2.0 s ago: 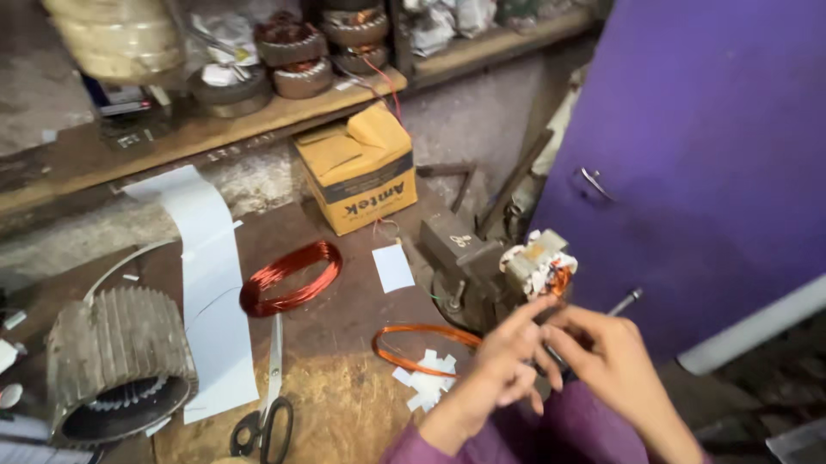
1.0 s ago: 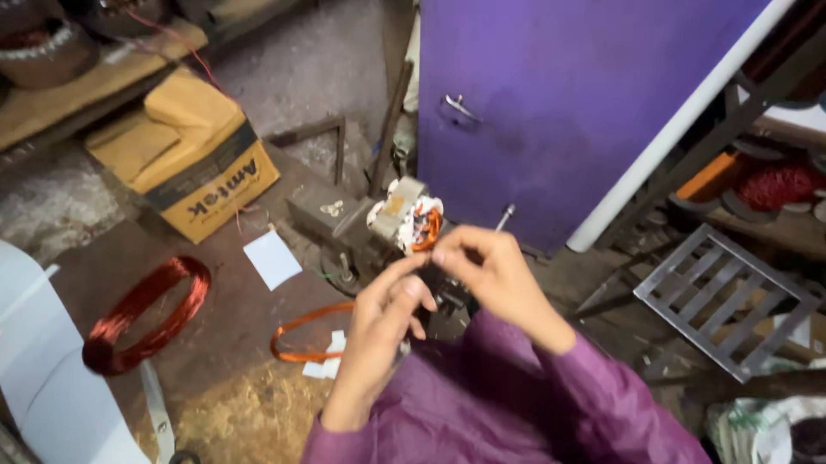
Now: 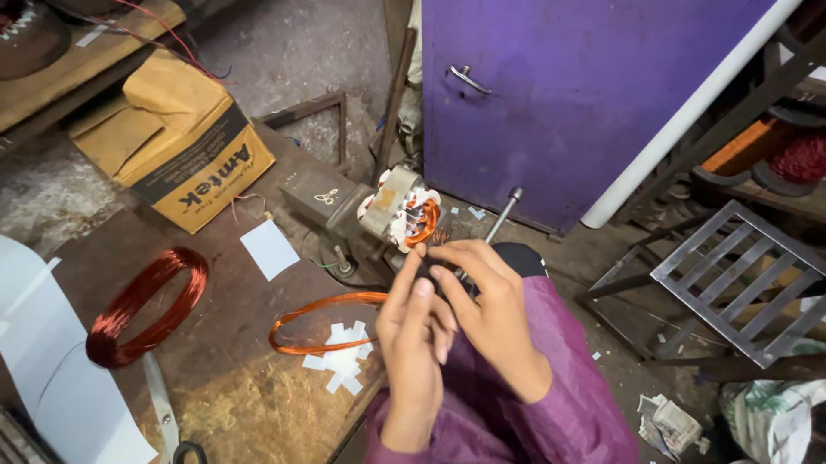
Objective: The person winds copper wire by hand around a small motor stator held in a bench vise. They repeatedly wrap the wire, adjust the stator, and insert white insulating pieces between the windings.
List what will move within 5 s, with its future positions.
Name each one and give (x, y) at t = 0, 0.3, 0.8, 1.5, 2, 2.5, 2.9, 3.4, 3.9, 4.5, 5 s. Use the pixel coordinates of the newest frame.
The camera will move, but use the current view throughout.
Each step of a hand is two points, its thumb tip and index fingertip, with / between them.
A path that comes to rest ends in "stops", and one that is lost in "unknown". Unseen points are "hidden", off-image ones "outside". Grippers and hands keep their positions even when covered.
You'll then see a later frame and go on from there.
small motor stator with copper windings: (400, 209) (400, 209) (400, 209) (406, 188) (412, 215) (401, 244) (424, 231) (393, 210) (394, 216) (389, 216) (396, 211)
metal vise handle: (489, 237) (489, 237) (489, 237) (437, 307) (481, 264) hidden hidden hidden (463, 286) (458, 263) (483, 262)
left hand: (426, 288)/(420, 255) (440, 298)/(411, 257) (364, 270)/(360, 252) (393, 152)/(409, 142) (439, 191)/(417, 144) (347, 167)/(378, 145) (429, 194)/(402, 163) (389, 169)/(381, 154) (391, 175)/(377, 170) (384, 175)/(369, 171) (387, 170)/(371, 155)
right hand: (439, 274)/(439, 254) (427, 267)/(427, 252) (490, 249)/(501, 230) (386, 389)/(393, 385) (486, 261)/(500, 239) (442, 225)/(436, 197) (436, 229)/(426, 226) (409, 264)/(474, 184) (432, 298)/(464, 255) (451, 259)/(485, 233) (490, 215)/(484, 232)

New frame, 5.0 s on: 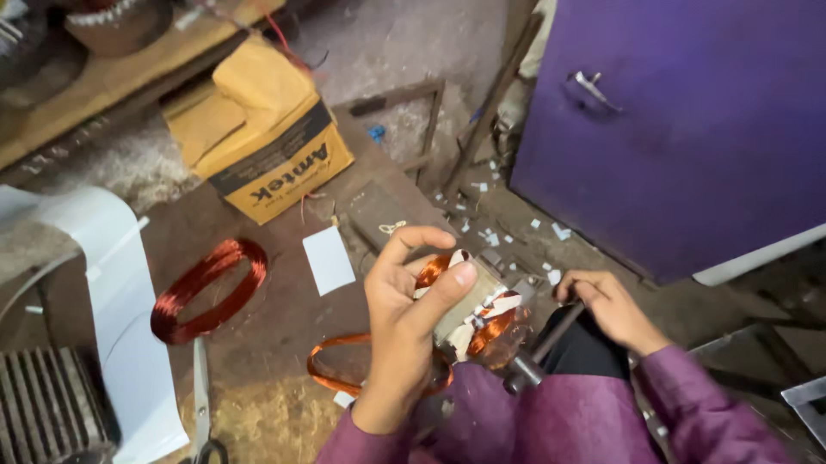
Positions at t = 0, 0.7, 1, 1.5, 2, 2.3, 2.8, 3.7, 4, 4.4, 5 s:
small motor stator with copper windings: (465, 304) (484, 327) (445, 300) (446, 292) stops
metal vise handle: (552, 335) (571, 349) (539, 330) hidden hidden hidden hidden hidden hidden hidden (512, 344)
left hand: (465, 271)/(448, 241) (407, 320)/(421, 306) (400, 259)/(416, 250) (418, 343)/(414, 293) (440, 333)/(411, 294) (397, 268)/(414, 255) (460, 285)/(479, 259) (473, 278)/(488, 253) (452, 273)/(484, 246) (440, 265)/(475, 239) (415, 288)/(434, 237)
right hand: (574, 283)/(561, 298) (564, 294)/(541, 284) (569, 270)/(559, 262) (428, 368)/(458, 349) (426, 332)/(452, 327) (476, 354)/(522, 341) (496, 311)/(541, 313) (499, 303)/(544, 305) (507, 321)/(527, 305) (476, 325)/(480, 312) (533, 380)/(539, 361)

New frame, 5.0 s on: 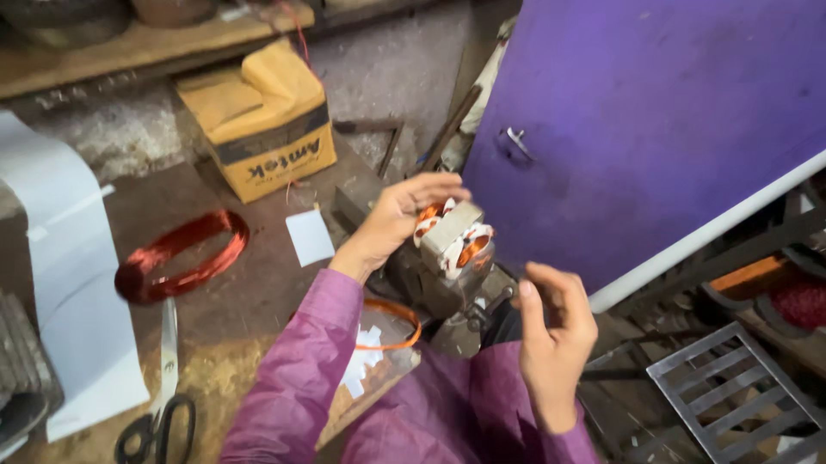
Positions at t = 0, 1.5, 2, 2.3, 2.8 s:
thin orange copper wire coil: (374, 324) (360, 289) (369, 277) (370, 297) (423, 377)
left hand: (434, 220)/(457, 179) (313, 370)/(308, 362) (319, 369)/(314, 360) (360, 389)/(357, 376) (450, 413)/(468, 419)
right hand: (527, 289)/(533, 273) (385, 315)/(389, 309) (389, 293)/(388, 289) (398, 336)/(403, 323) (449, 422)/(459, 409)

